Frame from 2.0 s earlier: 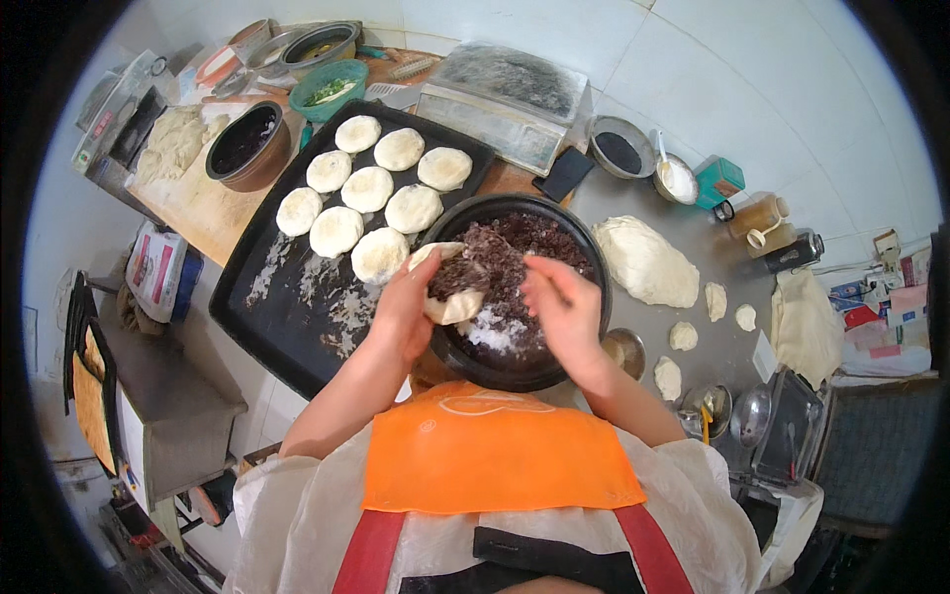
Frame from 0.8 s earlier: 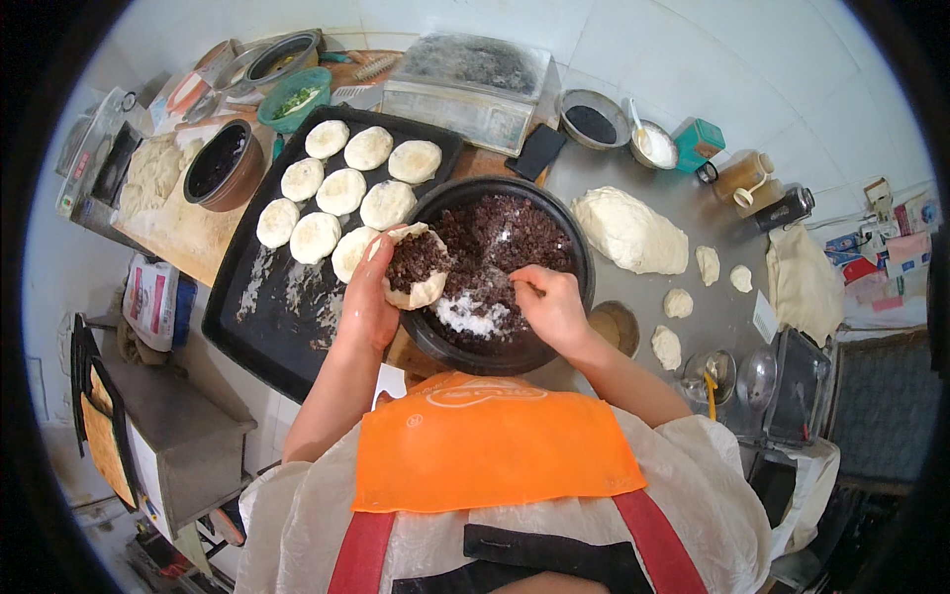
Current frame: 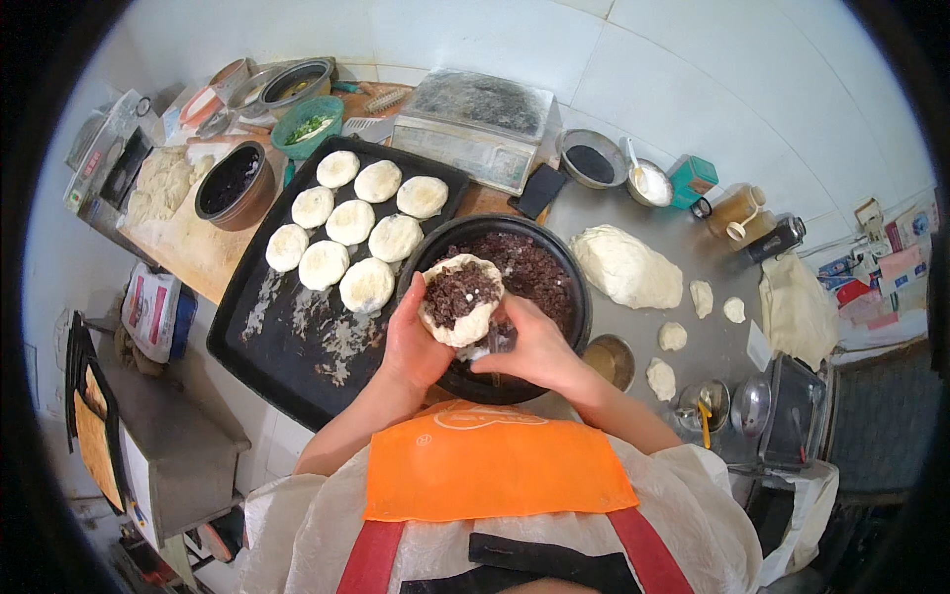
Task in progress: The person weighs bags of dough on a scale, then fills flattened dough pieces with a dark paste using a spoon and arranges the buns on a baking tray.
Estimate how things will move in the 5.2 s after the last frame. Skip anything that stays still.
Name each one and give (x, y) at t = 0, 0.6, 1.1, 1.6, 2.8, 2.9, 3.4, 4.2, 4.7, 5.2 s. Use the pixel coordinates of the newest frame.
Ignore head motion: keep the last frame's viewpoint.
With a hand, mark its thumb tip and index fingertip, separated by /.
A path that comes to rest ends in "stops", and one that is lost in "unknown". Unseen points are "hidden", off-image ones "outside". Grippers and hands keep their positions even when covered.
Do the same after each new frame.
white dough bun: (460, 298) (479, 320) (486, 328) (487, 343) (549, 342) (598, 359) (593, 364) (420, 371) (272, 277) (272, 289)
left hand: (419, 273)/(460, 264) (481, 313)/(489, 295) (486, 265)/(506, 282) (487, 279)/(513, 306) (533, 294)/(566, 313) (574, 316)/(591, 320) (534, 334)/(538, 318) (375, 350)/(425, 343) (312, 380)/(285, 354) (319, 383)/(297, 358)
right hand: (481, 361)/(489, 294) (499, 326)/(507, 290) (502, 328)/(505, 305) (488, 328)/(496, 317) (556, 378)/(587, 320) (580, 395)/(614, 326) (597, 379)/(597, 352) (418, 410)/(410, 335) (263, 294)/(272, 257) (267, 323)/(258, 280)

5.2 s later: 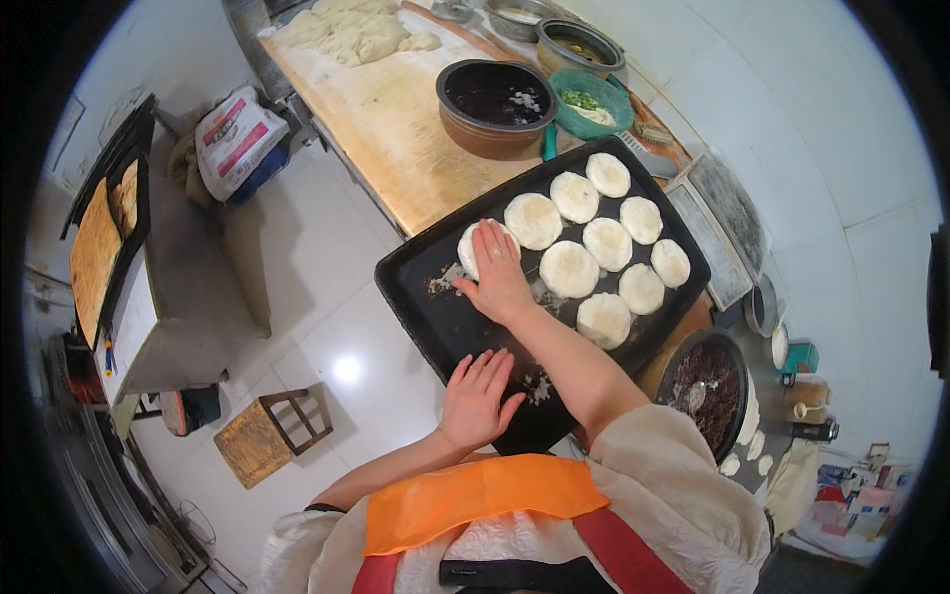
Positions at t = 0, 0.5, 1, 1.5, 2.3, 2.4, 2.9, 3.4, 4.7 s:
metal spoon: (695, 398) (695, 398) (695, 398) (695, 398) (695, 398) (695, 398) hidden hidden (705, 373)
white dough bun: (729, 465) (729, 465) (729, 465) (718, 475) (752, 460) (747, 447) (740, 430) (739, 434) (667, 405)
left hand: (518, 394)/(509, 357) (499, 323)/(490, 290) (485, 235)/(478, 201) (738, 480)/(750, 452) (758, 436)/(750, 432) (759, 423)/(746, 424) (736, 397)/(734, 403) (748, 396)/(732, 372) (659, 403)/(660, 375)
right hand: (457, 280)/(479, 230) (506, 233)/(523, 203) (744, 468)/(754, 463) (713, 469)/(719, 466) (776, 445)/(760, 442) (779, 442)/(764, 436) (773, 417)/(756, 408) (776, 403)/(757, 405) (722, 379)/(720, 375)

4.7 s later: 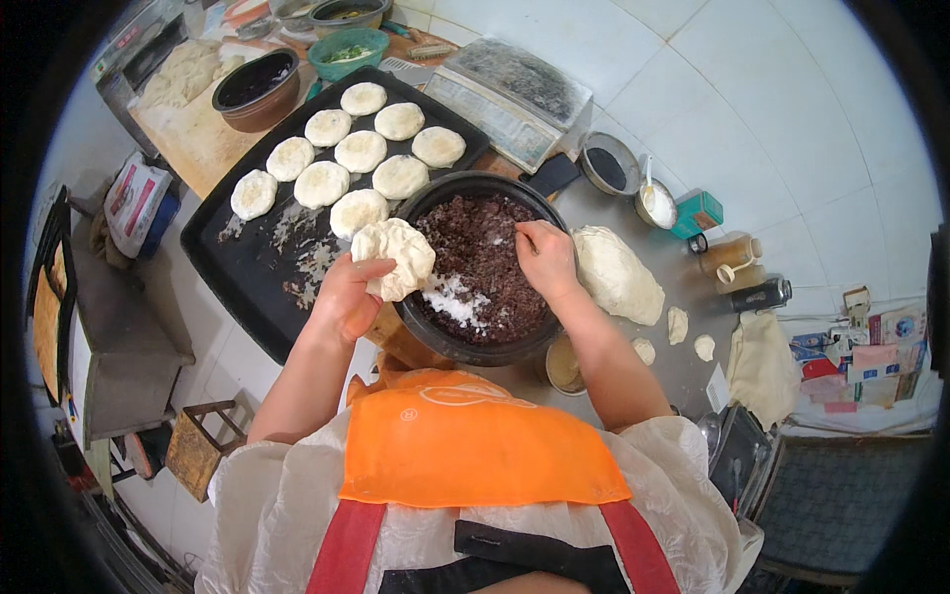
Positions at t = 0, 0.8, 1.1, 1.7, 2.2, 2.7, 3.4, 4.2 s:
metal spoon: (520, 238) (507, 233) (480, 241) (520, 245) (480, 246) (472, 233) (492, 257) (476, 258)
white dough bun: (393, 258) (411, 260) (453, 250) (445, 241) (392, 242) (441, 250) (463, 260) (380, 229)
left hand: (390, 261)/(392, 235) (408, 271)/(418, 236) (444, 265)/(453, 230) (446, 255)/(448, 206) (386, 244)/(386, 204) (414, 219)/(435, 216) (444, 225)/(465, 227) (358, 200)/(374, 196)
right hand: (525, 231)/(523, 227) (511, 230)/(501, 226) (503, 258)/(498, 241) (543, 244)/(535, 243) (482, 243)/(477, 246) (491, 248)/(486, 234) (511, 249)/(501, 250) (490, 248)/(486, 252)

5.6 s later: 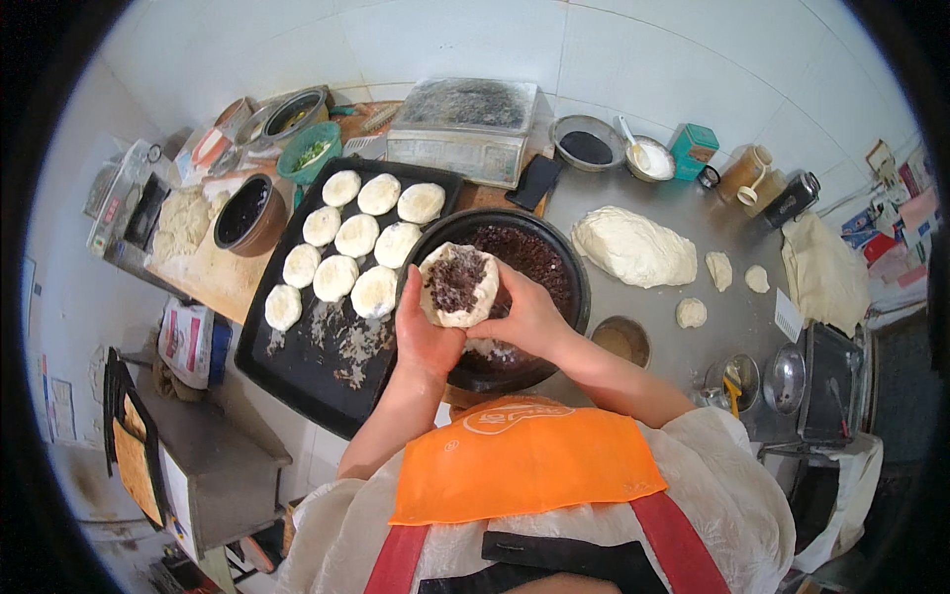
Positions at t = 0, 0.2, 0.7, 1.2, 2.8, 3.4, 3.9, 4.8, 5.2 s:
white dough bun: (459, 285) (463, 291) (472, 303) (501, 310) (532, 321) (647, 340) (602, 351) (342, 389) (310, 324)
left hand: (411, 269)/(446, 253) (440, 278)/(465, 268) (452, 281)/(474, 263) (469, 273)/(503, 279) (490, 266)/(532, 278) (600, 273)/(612, 287) (534, 324)/(562, 330) (302, 386)/(339, 366) (276, 441)/(297, 429)
right hand: (475, 332)/(482, 262) (486, 309)/(484, 275) (487, 311)/(485, 284) (506, 302)/(506, 268) (539, 320)/(542, 306) (633, 356)/(648, 299) (606, 360)/(600, 340) (357, 406)/(340, 348) (318, 336)/(311, 300)

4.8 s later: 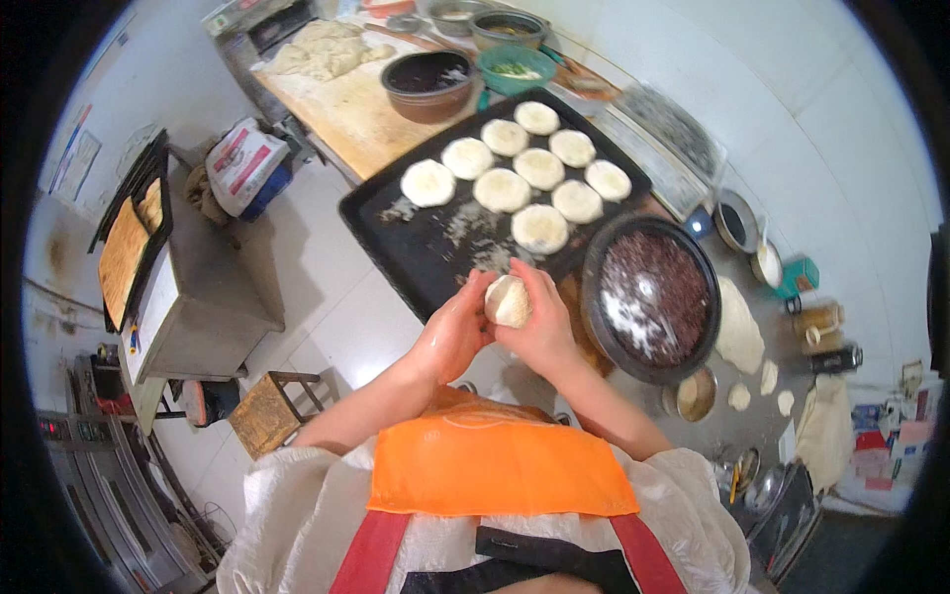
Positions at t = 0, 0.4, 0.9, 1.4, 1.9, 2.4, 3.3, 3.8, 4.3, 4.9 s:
white dough bun: (508, 301) (456, 216) (455, 227) (467, 222) stops
white dough piece: hidden hidden hidden hidden hidden (663, 307) (714, 320) (694, 307) (690, 305) (647, 287)
left hand: (466, 274)/(494, 276) (351, 311)/(371, 310) (362, 306)/(381, 306) (461, 244)/(446, 210) (461, 222)/(453, 199) (657, 289)/(650, 265) (720, 304)/(713, 297) (707, 260)/(697, 259) (699, 263)/(689, 283) (635, 270)/(650, 270)
right hand: (498, 324)/(521, 260) (451, 231)/(467, 195) (439, 246)/(456, 205) (470, 176)/(477, 169) (718, 376)/(720, 370) (655, 321)/(657, 303) (750, 296)/(726, 298) (738, 271)/(714, 282) (732, 288)/(715, 296) (653, 358)/(662, 339)

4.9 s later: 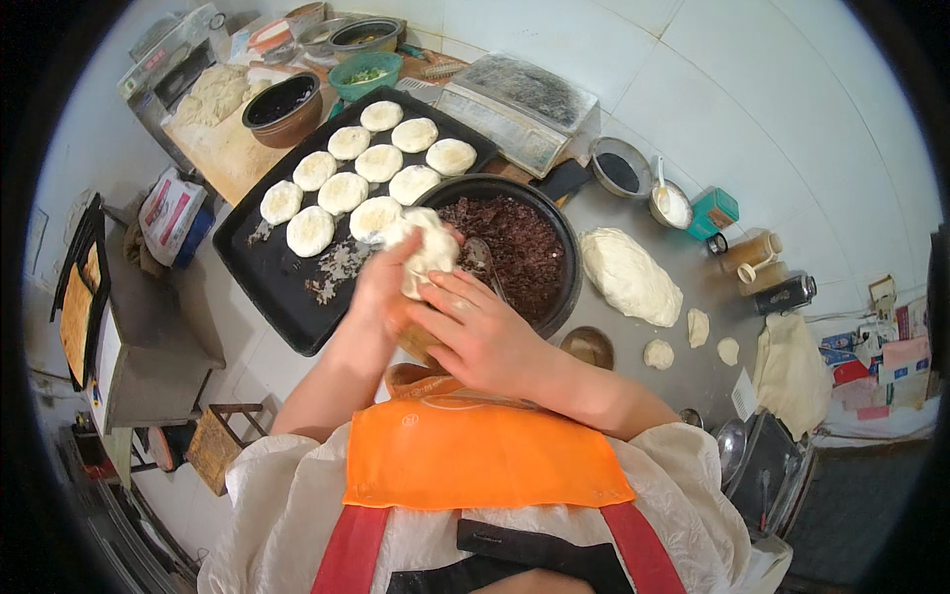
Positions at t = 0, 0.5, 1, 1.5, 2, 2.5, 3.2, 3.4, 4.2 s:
metal spoon: (484, 261) (492, 245) (482, 233) (480, 233) (483, 237) (502, 267) (503, 277) (513, 273) (522, 258)
white dough piece: (423, 248) (347, 240) (358, 234) (367, 232) (457, 248) (464, 265) (396, 255) (398, 254) (428, 260)
left hand: (420, 234)/(445, 230) (340, 225)/(348, 216) (346, 224)/(352, 212) (351, 214)/(361, 211) (429, 215)/(458, 221) (451, 234)/(469, 234) (383, 238)/(391, 226) (385, 238)/(394, 226) (414, 232)/(428, 232)
right hand: (437, 323)/(434, 299) (507, 247)/(510, 241) (478, 223)/(473, 228) (495, 220)/(488, 224) (502, 256)/(502, 238) (528, 258)/(518, 259) (511, 266)/(508, 271) (521, 259)/(515, 263) (536, 256)/(535, 258)

